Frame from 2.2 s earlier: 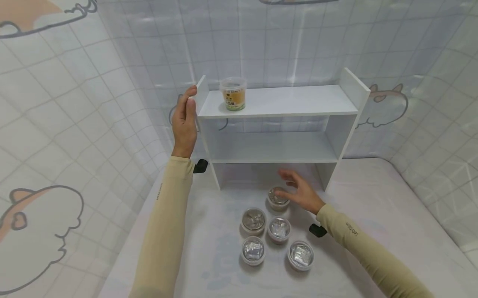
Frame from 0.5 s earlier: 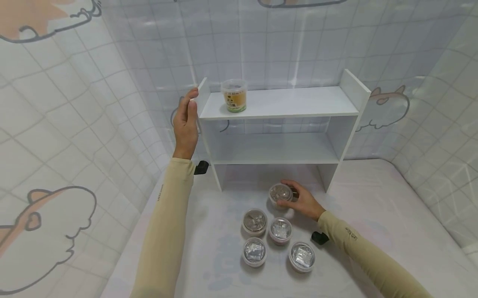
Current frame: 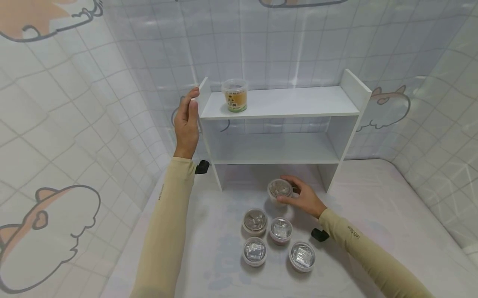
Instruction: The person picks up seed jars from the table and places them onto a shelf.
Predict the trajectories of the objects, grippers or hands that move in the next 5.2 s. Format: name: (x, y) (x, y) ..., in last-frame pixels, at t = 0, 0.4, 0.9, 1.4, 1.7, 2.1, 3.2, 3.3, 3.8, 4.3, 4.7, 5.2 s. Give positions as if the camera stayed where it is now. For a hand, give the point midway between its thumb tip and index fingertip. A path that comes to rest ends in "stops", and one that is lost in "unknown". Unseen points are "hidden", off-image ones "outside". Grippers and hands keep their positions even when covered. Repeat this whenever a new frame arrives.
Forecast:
wide seed jar with yellow label: (280, 193) (279, 183) (279, 164) (279, 143) (276, 131) (276, 113) (270, 93) stops
right hand: (275, 188) (274, 180) (275, 159) (276, 136) (272, 123) (272, 102) (265, 78) (265, 79) (269, 77) (280, 77) (280, 87) (278, 104)

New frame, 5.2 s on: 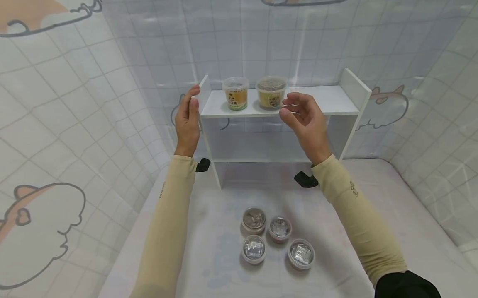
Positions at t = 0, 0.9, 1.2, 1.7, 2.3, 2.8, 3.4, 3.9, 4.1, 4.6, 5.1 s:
right hand: (279, 102) (264, 147) (257, 163) (249, 184) (245, 206) (246, 214) (246, 220) (246, 221) (246, 220) (246, 220) (247, 215)

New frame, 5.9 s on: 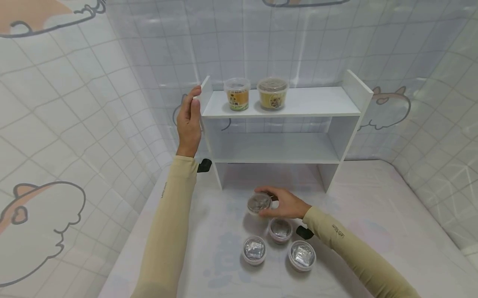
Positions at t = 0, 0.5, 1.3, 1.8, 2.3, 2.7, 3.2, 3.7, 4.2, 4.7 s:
wide seed jar with yellow label: (259, 206) (266, 192) (279, 176) (292, 161) (301, 142) (308, 119) (311, 96) (310, 90) stops
right hand: (252, 203) (260, 188) (273, 169) (288, 153) (298, 133) (306, 108) (311, 84) (308, 78) (308, 78) (313, 74)

